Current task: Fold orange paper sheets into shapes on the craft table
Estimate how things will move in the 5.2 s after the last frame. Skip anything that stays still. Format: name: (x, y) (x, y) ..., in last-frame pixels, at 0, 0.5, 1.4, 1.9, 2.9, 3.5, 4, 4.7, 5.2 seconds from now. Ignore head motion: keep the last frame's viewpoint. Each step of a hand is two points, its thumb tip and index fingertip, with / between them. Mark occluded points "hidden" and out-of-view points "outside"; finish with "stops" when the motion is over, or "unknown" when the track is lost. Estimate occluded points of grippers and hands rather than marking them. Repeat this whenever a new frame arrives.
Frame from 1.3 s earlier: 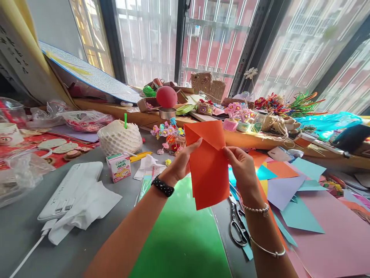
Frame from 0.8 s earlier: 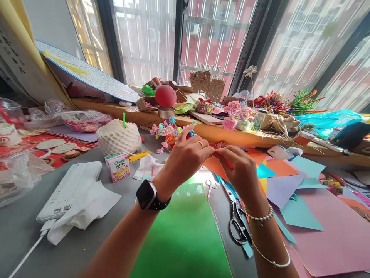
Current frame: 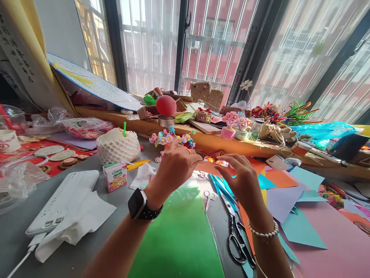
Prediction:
orange paper sheet: (213, 168) (232, 163) (208, 164) (208, 170) (207, 171) (209, 171) (206, 179) (203, 176) (207, 171)
left hand: (200, 159)/(201, 161) (112, 117)/(110, 114) (173, 146)/(174, 146) (196, 162)/(196, 162) (174, 151)/(175, 151) (192, 162)/(193, 163) (198, 167)/(199, 169) (199, 164)/(198, 164) (193, 160)/(192, 162)
right hand: (221, 165)/(218, 160) (240, 160)/(237, 159) (223, 165)/(217, 165) (218, 167)/(213, 166) (220, 167)/(217, 167) (227, 167)/(222, 166) (210, 169)/(206, 171) (215, 167)/(211, 168) (240, 162)/(237, 163)

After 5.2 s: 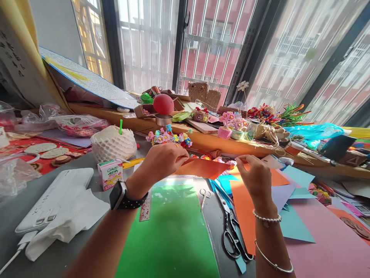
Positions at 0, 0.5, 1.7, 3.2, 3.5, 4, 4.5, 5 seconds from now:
orange paper sheet: (203, 168) (199, 171) (193, 160) (201, 180) (205, 165) (224, 176) (218, 166) (218, 168)
left hand: (190, 158)/(188, 159) (182, 154)/(182, 156) (180, 149)/(181, 149) (215, 166)/(210, 144) (203, 150)/(205, 143) (220, 176)/(221, 150) (205, 159)/(217, 147) (212, 161)/(217, 156)
right hand: (235, 159)/(232, 160) (214, 165)/(210, 165) (227, 163)/(225, 163) (202, 173)/(204, 163) (224, 159)/(226, 148) (234, 156)/(236, 149) (225, 160)/(219, 159) (225, 161)/(219, 159)

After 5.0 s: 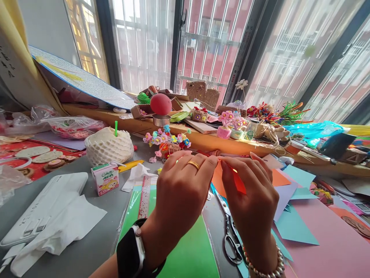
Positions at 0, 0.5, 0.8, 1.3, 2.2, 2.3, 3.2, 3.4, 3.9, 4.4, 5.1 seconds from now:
orange paper sheet: (219, 174) (220, 179) (221, 182) (220, 183) (200, 237) (200, 238) (199, 240) (199, 244) (197, 247) (197, 247) (212, 234)
left hand: (212, 167)/(217, 161) (215, 170)/(217, 165) (216, 170)/(217, 166) (216, 170)/(217, 167) (211, 195)/(214, 201) (213, 196)/(216, 206) (213, 208)/(217, 207) (213, 215)/(211, 225) (217, 218)/(209, 229) (218, 217)/(212, 226) (207, 192)/(203, 203)
right hand: (226, 167)/(220, 164) (226, 169)/(219, 167) (226, 170)/(219, 166) (226, 169)/(220, 166) (228, 195)/(226, 208) (228, 193)/(225, 210) (224, 196)/(225, 215) (222, 200)/(223, 218) (226, 200)/(226, 217) (223, 200)/(222, 217) (257, 180)/(258, 176)

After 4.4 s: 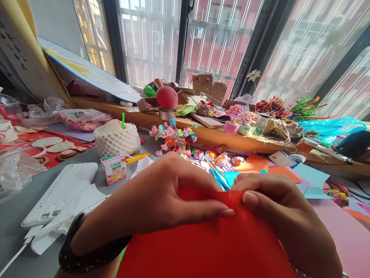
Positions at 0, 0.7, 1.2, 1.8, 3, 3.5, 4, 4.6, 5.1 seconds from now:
orange paper sheet: (208, 239) (223, 228) (225, 231) (213, 193) (250, 147) (233, 156) (230, 164) (233, 149) (231, 156)
left hand: (231, 211)/(223, 219) (220, 184)/(214, 195) (223, 192)/(219, 204) (206, 175)/(205, 178) (208, 142)/(180, 98) (195, 136)/(196, 142) (197, 133)/(198, 140) (204, 142)/(203, 141) (202, 139)/(200, 143)
right hand: (235, 194)/(233, 211) (273, 175)/(273, 171) (278, 174)/(280, 172) (279, 165)/(271, 160) unknown

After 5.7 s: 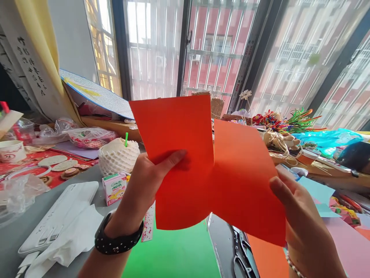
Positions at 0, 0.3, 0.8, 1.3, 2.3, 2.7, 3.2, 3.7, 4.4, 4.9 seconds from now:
orange paper sheet: (213, 168) (219, 168) (215, 159) (210, 151) (220, 143) (218, 149) (217, 148) (217, 150) (217, 152) (212, 151)
left hand: (184, 153)/(185, 154) (188, 155)/(192, 150) (193, 158)/(193, 155) (191, 159)/(189, 162) (193, 159)/(192, 163) (195, 159)/(193, 160) stops
right hand: (265, 173)/(256, 161) (256, 172)/(252, 164) (251, 168)/(248, 161) (247, 168)/(245, 165) (258, 168)/(257, 165) (255, 169)/(252, 167) (250, 171)/(246, 169) (246, 169)/(240, 169) (244, 168)/(240, 170) (246, 168)/(247, 163)

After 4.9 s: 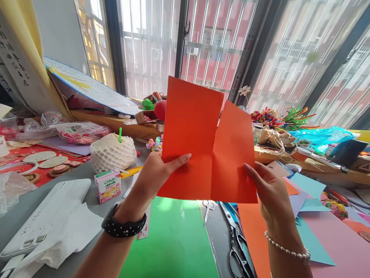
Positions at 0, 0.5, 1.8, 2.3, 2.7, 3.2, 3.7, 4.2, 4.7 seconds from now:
orange paper sheet: (210, 148) (197, 162) (227, 245) (225, 242) (229, 246) (227, 250) (221, 252) (210, 238) (215, 234)
left hand: (192, 156)/(189, 155) (185, 156)/(180, 143) (218, 199)/(219, 203) (216, 195)/(216, 206) (219, 197)/(220, 207) (221, 199)/(222, 208) (217, 202)/(220, 206) (205, 182)/(203, 183) (207, 193)/(206, 196)
right hand: (245, 165)/(246, 160) (225, 184)/(215, 181) (231, 207)/(221, 211) (231, 204)/(223, 213) (236, 205)/(225, 212) (237, 204)/(227, 215) (237, 206)/(234, 212) (256, 178)/(251, 156) (246, 180)/(245, 184)

